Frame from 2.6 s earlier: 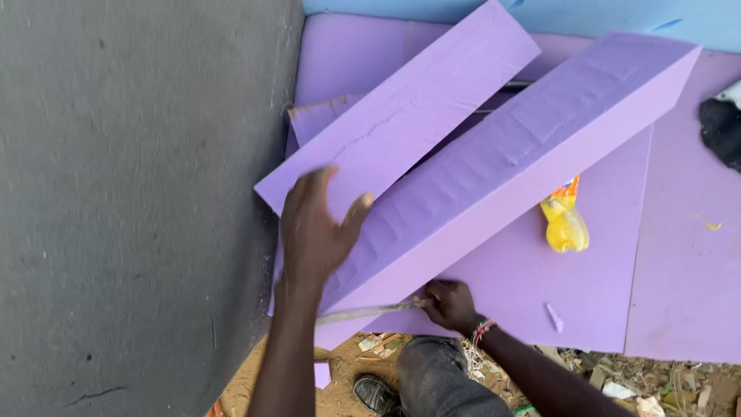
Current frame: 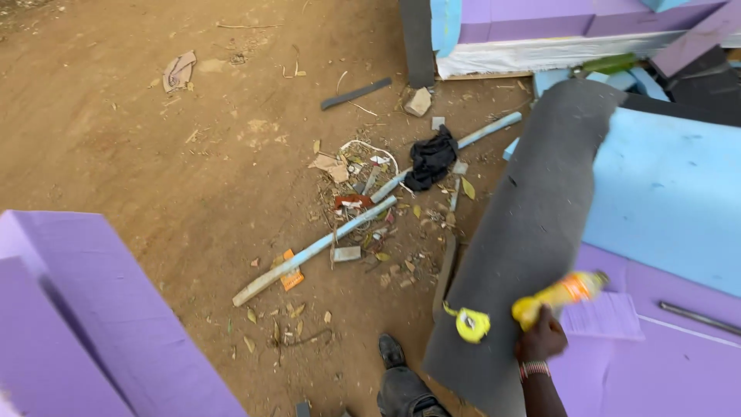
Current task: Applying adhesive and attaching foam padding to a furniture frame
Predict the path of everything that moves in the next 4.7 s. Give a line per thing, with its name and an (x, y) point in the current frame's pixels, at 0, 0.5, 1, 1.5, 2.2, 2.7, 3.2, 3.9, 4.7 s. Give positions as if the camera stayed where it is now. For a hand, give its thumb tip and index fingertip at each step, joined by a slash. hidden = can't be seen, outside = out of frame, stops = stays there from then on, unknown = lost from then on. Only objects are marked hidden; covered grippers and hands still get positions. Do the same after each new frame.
long purple foam block: hidden hidden (333, 92) outside outside outside stops
short purple foam block: hidden hidden (304, 62) outside outside outside stops
long thin metal blade: hidden hidden (598, 176) (585, 10) (575, 10) outside outside outside outside
Fanta bottle of yellow glue: (560, 297) (558, 231) (555, 171) (542, 25) outside outside (527, 33) outside (573, 28)

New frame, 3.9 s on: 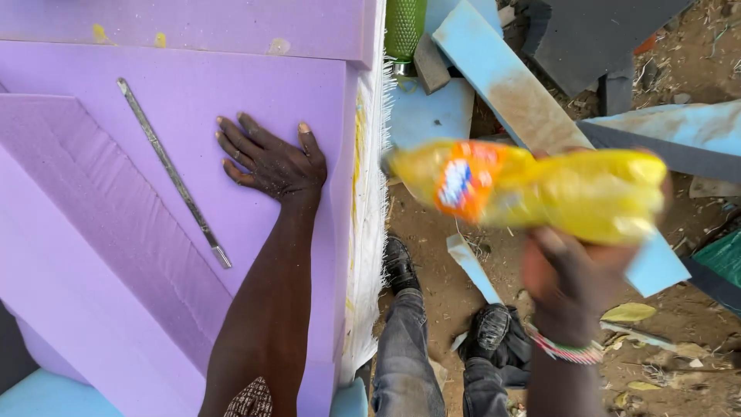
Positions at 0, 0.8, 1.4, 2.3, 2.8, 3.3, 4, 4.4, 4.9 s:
Fanta bottle of yellow glue: (527, 189) (479, 197) (447, 117) (436, 150) (440, 96) (431, 125) (418, 122) (426, 127) (441, 146)
right hand: (516, 233)/(598, 163) (452, 209)/(471, 187) (438, 120)/(479, 99) (423, 141)/(465, 123) (431, 92)/(479, 82) (423, 131)/(457, 125) (413, 130)/(437, 126) (421, 131)/(445, 128) (429, 143)/(455, 141)

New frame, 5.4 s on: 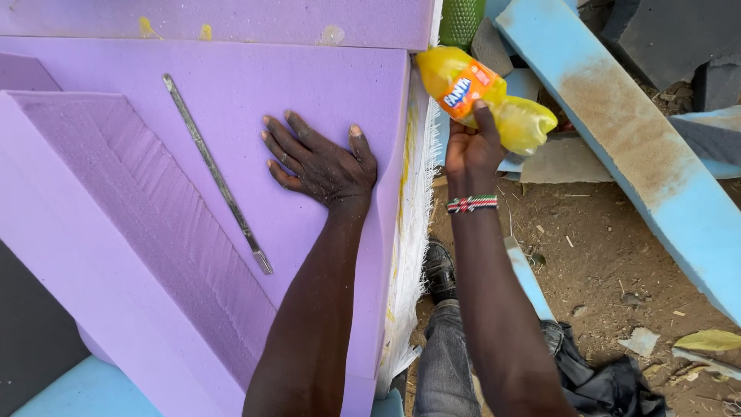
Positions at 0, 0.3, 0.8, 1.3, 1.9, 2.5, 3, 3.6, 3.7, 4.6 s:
Fanta bottle of yellow glue: (484, 98) (575, 218) (488, 350) (464, 335) (455, 354) (443, 387) (435, 405) (436, 386) outside (467, 280)
left hand: (353, 126)/(290, 114) (353, 123)/(289, 113) (374, 328)/(336, 299) (365, 370)/(340, 335) (364, 368)/(343, 332) (363, 368)/(341, 332) (364, 369)/(341, 331) (366, 371)/(341, 333) (366, 369)/(342, 332) (339, 204)/(301, 173)
right hand: (483, 100)/(497, 97) (565, 221)/(584, 189) (471, 363)/(501, 332) (447, 343)/(481, 317) (439, 361)/(474, 338) (427, 400)/(457, 376) (423, 404)/(454, 383) (423, 400)/(445, 381) outside/(443, 399) (453, 288)/(477, 276)

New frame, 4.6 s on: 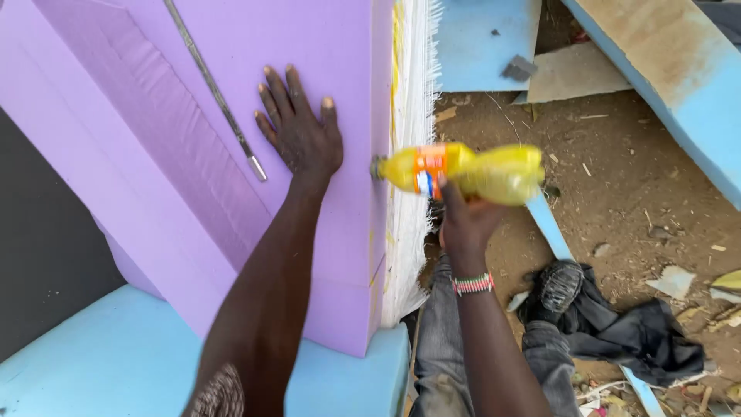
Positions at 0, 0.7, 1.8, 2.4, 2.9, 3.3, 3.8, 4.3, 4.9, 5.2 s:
Fanta bottle of yellow glue: (460, 173) (459, 151) (492, 3) (465, 142) (442, 239) (449, 256) (468, 137) outside outside outside
right hand: (444, 179)/(471, 169) (442, 143)/(485, 125) (457, 10)/outside (440, 139)/(481, 114) (429, 236)/(459, 219) (435, 253)/(457, 238) (437, 122)/(485, 97) outside outside outside

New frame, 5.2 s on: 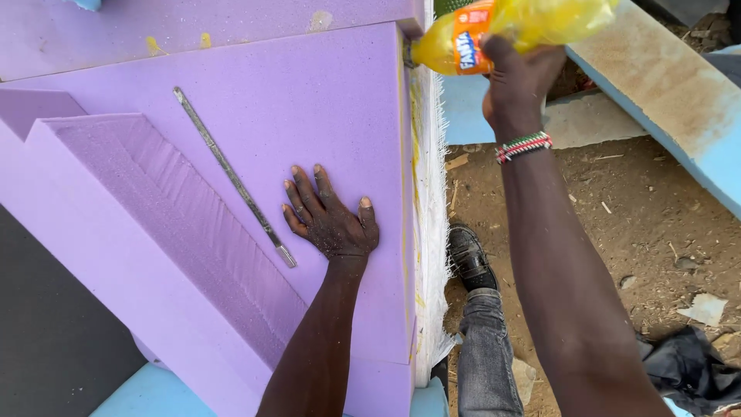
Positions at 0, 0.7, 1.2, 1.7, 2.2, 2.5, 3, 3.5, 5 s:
Fanta bottle of yellow glue: (507, 31) (501, 49) (492, 98) (497, 113) (486, 178) (496, 159) (488, 219) (481, 257) (477, 219)
right hand: (484, 48)/(524, 26) (474, 47)/(520, 34) (468, 98)/(510, 89) (470, 126)/(507, 100) (455, 175)/(490, 168) (459, 187)/(488, 178) (470, 225)/(492, 215) (459, 257)/(490, 241) (459, 222)/(489, 200)

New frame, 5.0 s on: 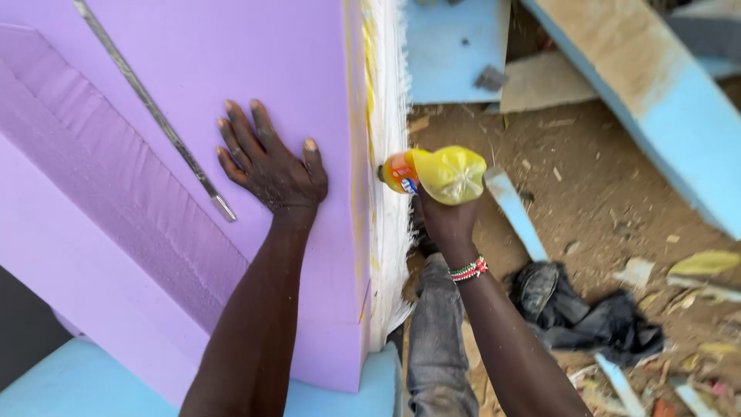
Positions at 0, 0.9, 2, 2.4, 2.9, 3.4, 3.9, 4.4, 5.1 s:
Fanta bottle of yellow glue: (433, 174) (414, 113) (436, 160) (406, 190) (474, 283) (442, 269) (432, 272) (429, 292) (433, 305)
left hand: (311, 140)/(254, 102) (302, 139)/(249, 99) (307, 139)/(253, 104) (307, 135)/(258, 112) (314, 182)/(266, 156) (332, 268)/(289, 239) (357, 316)/(308, 281) (343, 311)/(310, 280) (350, 316)/(312, 284)
right hand: (414, 176)/(445, 153) (415, 38)/(426, 28) (420, 186)/(427, 175) (408, 227)/(415, 215) (450, 299)/(474, 277) (422, 287)/(455, 262) (409, 275)/(445, 261) (411, 296)/(433, 278) (421, 318)/(434, 301)

